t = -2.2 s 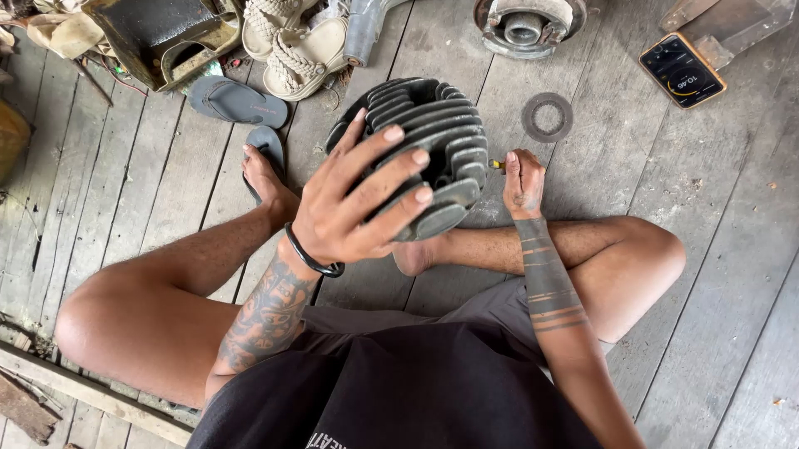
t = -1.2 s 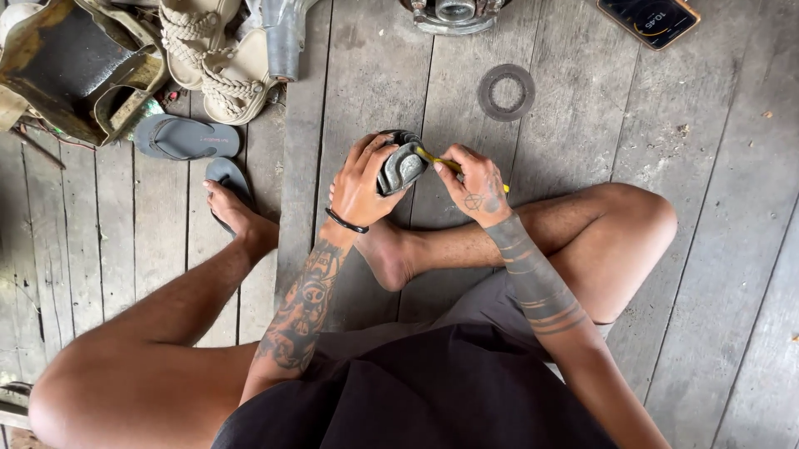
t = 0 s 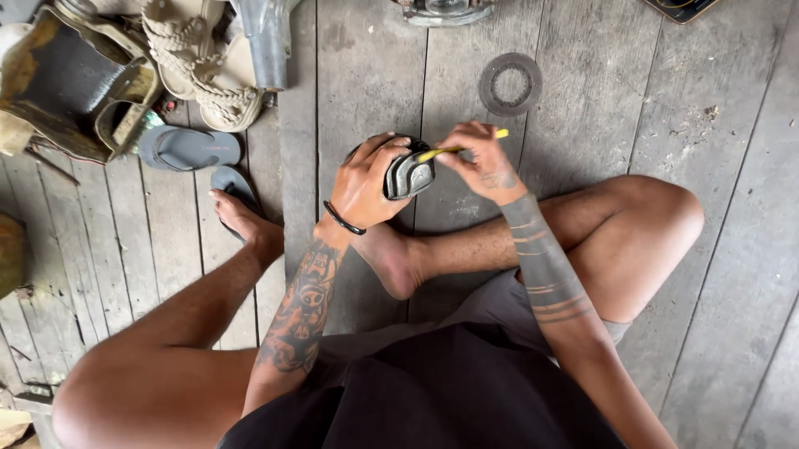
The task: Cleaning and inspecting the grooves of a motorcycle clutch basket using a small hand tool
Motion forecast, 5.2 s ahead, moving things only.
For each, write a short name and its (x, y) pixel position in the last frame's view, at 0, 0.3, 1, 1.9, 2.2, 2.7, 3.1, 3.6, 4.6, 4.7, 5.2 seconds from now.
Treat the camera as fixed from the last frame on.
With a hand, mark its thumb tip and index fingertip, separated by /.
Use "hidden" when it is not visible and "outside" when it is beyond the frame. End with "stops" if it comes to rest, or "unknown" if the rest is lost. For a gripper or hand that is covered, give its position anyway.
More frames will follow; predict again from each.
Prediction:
small yellow-handled brush: (461, 146) (466, 147) (442, 168) (466, 176) (470, 164) (456, 166) (484, 151) (463, 165) (452, 174) (482, 159) (473, 146)
right hand: (435, 156)/(438, 160) (438, 155)/(442, 162) (440, 168)/(446, 176) (446, 171)/(443, 164) (443, 168)/(438, 165) (428, 173)/(428, 179) (455, 148)/(459, 150) (438, 165)/(437, 166) (425, 178)/(419, 174) (457, 152)/(459, 153) (443, 144)/(450, 147)

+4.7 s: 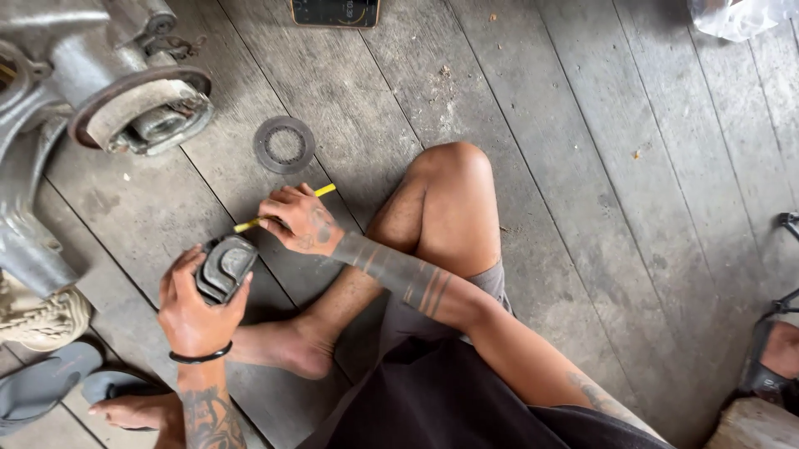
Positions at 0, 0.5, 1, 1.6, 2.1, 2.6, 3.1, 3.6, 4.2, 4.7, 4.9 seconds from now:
round finned metal engine part: (225, 268) (211, 265) (215, 272) (226, 269) (232, 267) (227, 275) (212, 264) (209, 256) (213, 250) stops
small yellow-handled brush: (285, 208) (267, 205) (254, 212) (268, 216) (304, 177) (319, 185) (283, 257) (271, 243) (280, 245) (275, 228) (279, 235)
left hand: (247, 272)/(205, 257) (236, 270)/(188, 254) (241, 273)/(200, 254) (248, 281)/(203, 257) (228, 295)/(203, 259) (228, 271)/(175, 261) (214, 244)/(186, 238) (194, 239)/(174, 233) (212, 233)/(187, 227) (206, 221)/(195, 215) (213, 218)/(196, 215)
right hand: (257, 219)/(262, 217) (239, 222)/(248, 220) (230, 231)/(242, 232) (242, 230)/(247, 228) (311, 182)/(313, 182) (325, 194)/(327, 191) (274, 262)/(255, 262) (255, 249)/(237, 247) (264, 256)/(255, 259) (258, 238)/(238, 235) (267, 245)/(259, 249)

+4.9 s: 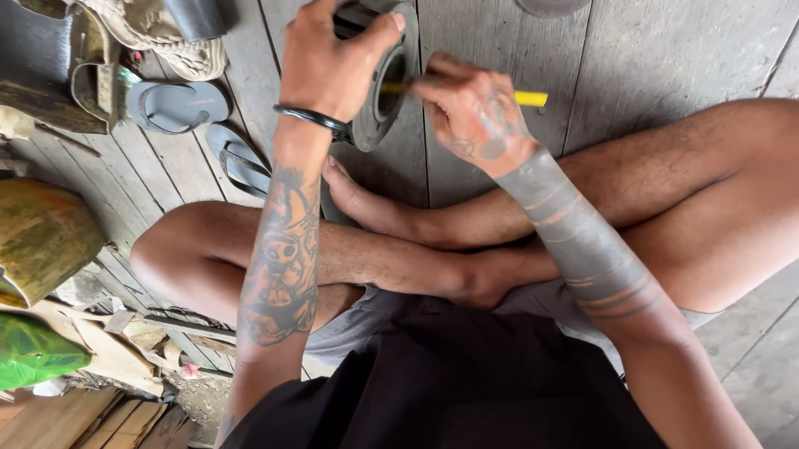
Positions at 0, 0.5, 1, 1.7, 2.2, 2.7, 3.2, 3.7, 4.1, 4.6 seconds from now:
round finned metal engine part: (377, 72) (382, 73) (384, 70) (375, 84) (356, 96) (347, 111) (325, 81) (331, 62) (342, 91) (352, 124)
small yellow-handled brush: (459, 94) (461, 98) (467, 87) (454, 107) (460, 47) (455, 48) (456, 46) (463, 48) (459, 55) (461, 53)
left hand: (392, 23)/outside (396, 17)/(380, 8) (402, 16)/(382, 2) (381, 45)/(354, 22) (336, 73)/(308, 18) (346, 132)/(339, 52) (324, 129)/(255, 35) (325, 98)/(258, 31) (312, 81)/(276, 50) (353, 105)/(296, 31)
right hand: (436, 98)/(425, 100) (426, 101)/(422, 99) (435, 84)/(426, 81) (443, 120)/(436, 116) (467, 55)/(470, 47) (464, 58)/(466, 48) (462, 54)/(466, 46) (460, 52)/(465, 44) (452, 61)/(456, 52) (453, 58)/(457, 50)

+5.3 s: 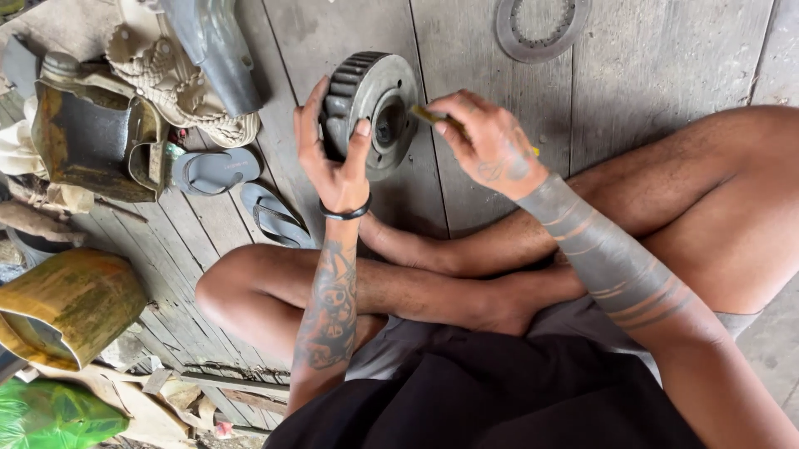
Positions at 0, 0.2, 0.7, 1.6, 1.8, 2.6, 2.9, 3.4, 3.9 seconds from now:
small yellow-handled brush: (468, 130) (463, 132) (433, 156) (448, 163) (455, 141) (446, 150) (520, 113) (470, 158) (464, 155)
left hand: (367, 126)/(329, 82) (383, 128)/(339, 85) (390, 139)/(343, 97) (387, 132)/(334, 95) (385, 128)/(335, 93) (385, 132)/(335, 93) (383, 147)/(345, 101) (358, 152)/(331, 106) (390, 144)/(360, 107)
right hand: (440, 125)/(431, 110) (437, 134)/(415, 117) (423, 157)/(420, 162) (417, 158)/(414, 168) (428, 133)/(414, 142) (418, 146)/(413, 155) (478, 108)/(471, 99) (438, 158)/(433, 148) (430, 153)/(415, 148)

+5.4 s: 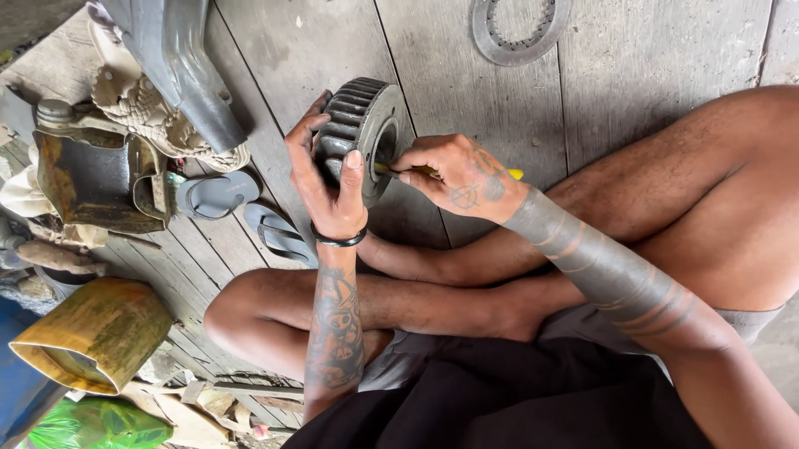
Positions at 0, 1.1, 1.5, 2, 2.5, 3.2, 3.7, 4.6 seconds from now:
round finned metal engine part: (361, 137) (366, 129) (367, 128) (371, 132) (360, 135) (368, 147) (372, 150) (368, 156)
small yellow-handled brush: (447, 172) (459, 131) (460, 132) (413, 170) (397, 166) (413, 158) (420, 144) (424, 140)
left hand: (356, 151)/(334, 118) (374, 129)/(345, 100) (377, 127)/(346, 96) (379, 134)/(351, 103) (363, 138)/(334, 108) (372, 141)/(339, 110) (386, 153)/(350, 124) (387, 162)/(350, 132)
right hand: (406, 172)/(408, 179) (419, 130)/(419, 141) (418, 134)/(416, 139) (417, 168)/(418, 178) (406, 172)/(406, 172) (409, 164)/(412, 167) (429, 149)/(427, 150) (426, 151)/(431, 145)

